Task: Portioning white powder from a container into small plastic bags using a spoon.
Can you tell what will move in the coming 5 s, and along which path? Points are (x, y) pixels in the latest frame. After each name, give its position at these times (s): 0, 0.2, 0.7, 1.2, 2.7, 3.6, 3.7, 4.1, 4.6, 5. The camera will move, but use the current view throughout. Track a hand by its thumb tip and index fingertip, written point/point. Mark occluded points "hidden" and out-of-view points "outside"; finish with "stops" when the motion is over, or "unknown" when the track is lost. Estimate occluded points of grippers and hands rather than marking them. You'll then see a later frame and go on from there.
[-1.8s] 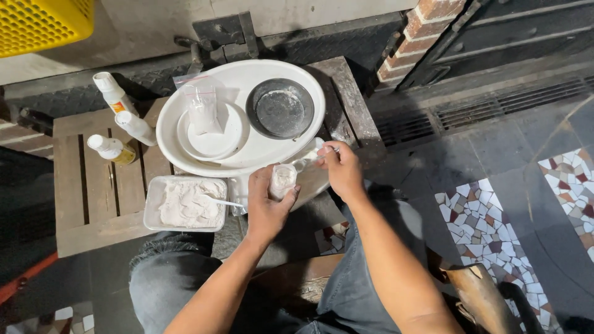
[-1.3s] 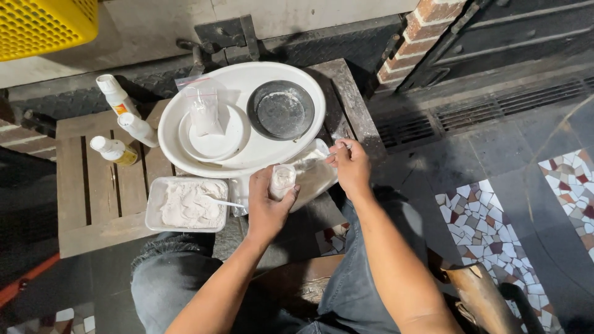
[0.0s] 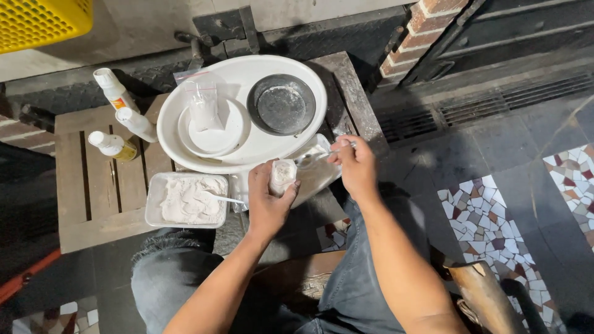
metal spoon: (321, 154) (314, 153) (327, 153) (317, 154) (310, 159) (308, 163) (313, 160) (313, 157) (316, 156) (321, 155)
small plastic bag of white powder: (282, 176) (284, 177) (282, 177) (281, 176) (264, 168) (268, 169) (268, 170) (272, 171) (275, 174) (279, 174)
left hand: (299, 185)/(277, 161) (300, 185)/(277, 162) (300, 184)/(277, 162) (298, 184)/(275, 163) (282, 174)/(256, 150) (285, 175)/(260, 151) (286, 176)/(262, 152) (290, 177)/(266, 155) (293, 181)/(270, 157) (296, 184)/(273, 161)
right hand: (345, 142)/(338, 141) (327, 143)/(323, 143) (345, 139)/(338, 140) (332, 143)/(326, 145) (318, 150)/(313, 150) (313, 158)/(309, 155) (324, 151)/(319, 151) (326, 147)/(318, 148) (329, 146)/(322, 148) (339, 143)/(330, 142)

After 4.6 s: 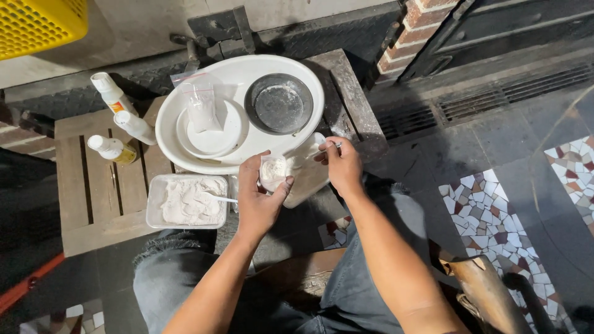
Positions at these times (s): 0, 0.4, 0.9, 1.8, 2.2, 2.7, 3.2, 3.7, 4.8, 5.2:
metal spoon: (314, 154) (319, 152) (350, 151) (337, 148) (330, 147) (329, 151) (322, 149) (331, 147) (334, 149) (317, 153)
small plastic bag of white powder: (273, 173) (277, 173) (292, 179) (287, 178) stops
left hand: (291, 180)/(268, 156) (294, 182)/(271, 159) (307, 190)/(285, 162) (302, 187)/(281, 160) stops
right hand: (327, 143)/(320, 145) (337, 140)/(328, 140) (386, 137)/(378, 130) (361, 135)/(354, 134) (346, 134)/(343, 134) (345, 136)/(340, 135) (338, 137)/(334, 136) (351, 136)/(345, 133) (356, 138)/(351, 138) (329, 145)/(325, 146)

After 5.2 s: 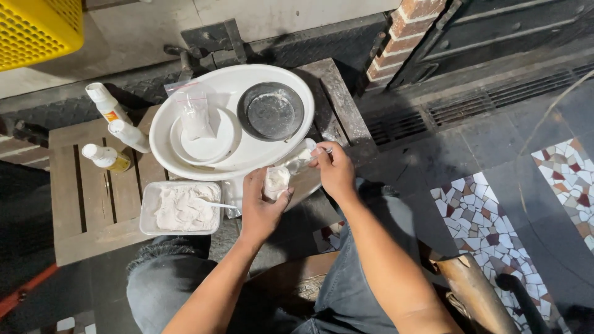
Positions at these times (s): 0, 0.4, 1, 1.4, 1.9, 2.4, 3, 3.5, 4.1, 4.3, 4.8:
metal spoon: (307, 158) (308, 158) (314, 156) (316, 155) (330, 159) (329, 154) (316, 151) (313, 155) (313, 157) (310, 158) (330, 156)
right hand: (319, 150)/(315, 151) (320, 148)/(315, 149) (331, 144)/(327, 142) (334, 143)/(329, 142) (360, 145)/(353, 141) (353, 142)/(345, 148) (332, 141)/(328, 141) (325, 145)/(321, 144) (328, 146)/(324, 145) (329, 144)/(324, 144) (358, 145)/(352, 140)

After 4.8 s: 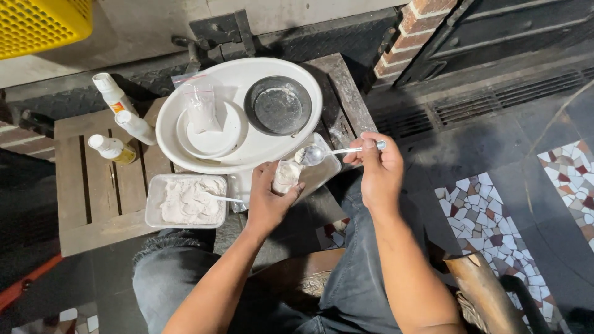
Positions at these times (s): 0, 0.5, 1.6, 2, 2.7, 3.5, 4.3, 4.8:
metal spoon: (340, 151) (339, 151) (314, 153) (324, 151) (309, 169) (313, 155) (341, 150) (315, 163)
right hand: (370, 141)/(363, 136) (365, 142)/(355, 144) (325, 145)/(324, 145) (344, 141)/(338, 139) (328, 169)/(320, 172) (326, 145)/(322, 144) (373, 138)/(366, 133) (343, 159)/(330, 161)

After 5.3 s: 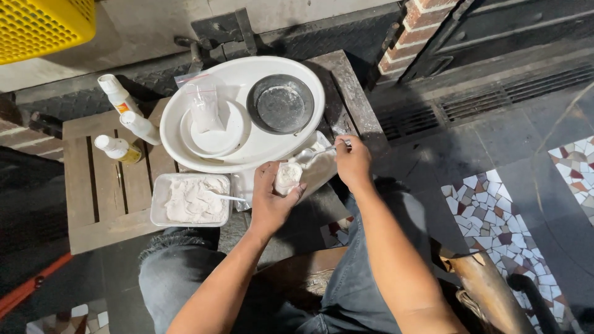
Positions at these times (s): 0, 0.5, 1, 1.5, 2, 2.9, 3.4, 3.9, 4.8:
small plastic bag of white powder: (288, 178) (288, 177) (284, 172) (287, 172) (301, 166) (288, 141) (274, 78) (278, 73) (282, 77)
left hand: (305, 187)/(285, 165) (307, 184)/(284, 159) (301, 181)/(281, 156) (311, 188)/(279, 153) (314, 187)/(291, 157) (310, 173)/(275, 149) (300, 176)/(308, 180) (308, 184)/(310, 181) (303, 174)/(306, 173)
right hand: (341, 143)/(338, 142) (328, 149)/(332, 132) (298, 178)/(298, 177) (304, 175)/(297, 179) (315, 173)/(308, 177) (307, 125)/(307, 132) (288, 63)/(287, 72) (291, 63)/(287, 68) (299, 85)/(300, 79)

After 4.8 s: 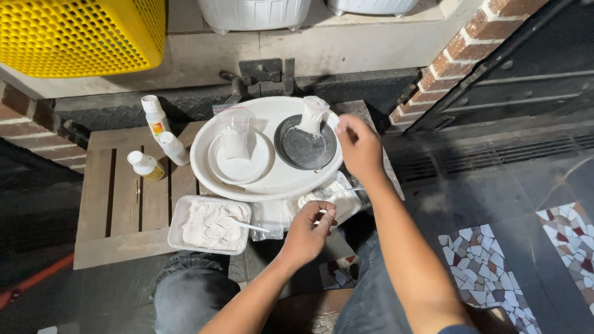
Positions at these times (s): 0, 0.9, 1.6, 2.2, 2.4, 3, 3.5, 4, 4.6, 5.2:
empty clear zip bag: (268, 219) (268, 219) (268, 219) (270, 212) (268, 213) (319, 248) (323, 250) (323, 249) stops
left hand: (333, 210)/(334, 210) (313, 213)/(355, 204) (283, 238)/(280, 219) (271, 240)/(271, 237) (267, 239)/(268, 237) (320, 286)/(318, 281) (325, 278)/(315, 262) (314, 241)/(313, 239) (313, 243)/(312, 242) (324, 260)/(317, 251)
right hand: (337, 127)/(338, 122) (341, 261)/(349, 210) (316, 238)/(318, 223) (323, 233)/(323, 222) (323, 232)/(323, 223) (336, 220)/(319, 217) (336, 226)/(335, 220) (337, 226)/(338, 218) (332, 237)/(331, 227) (334, 247)/(324, 250)

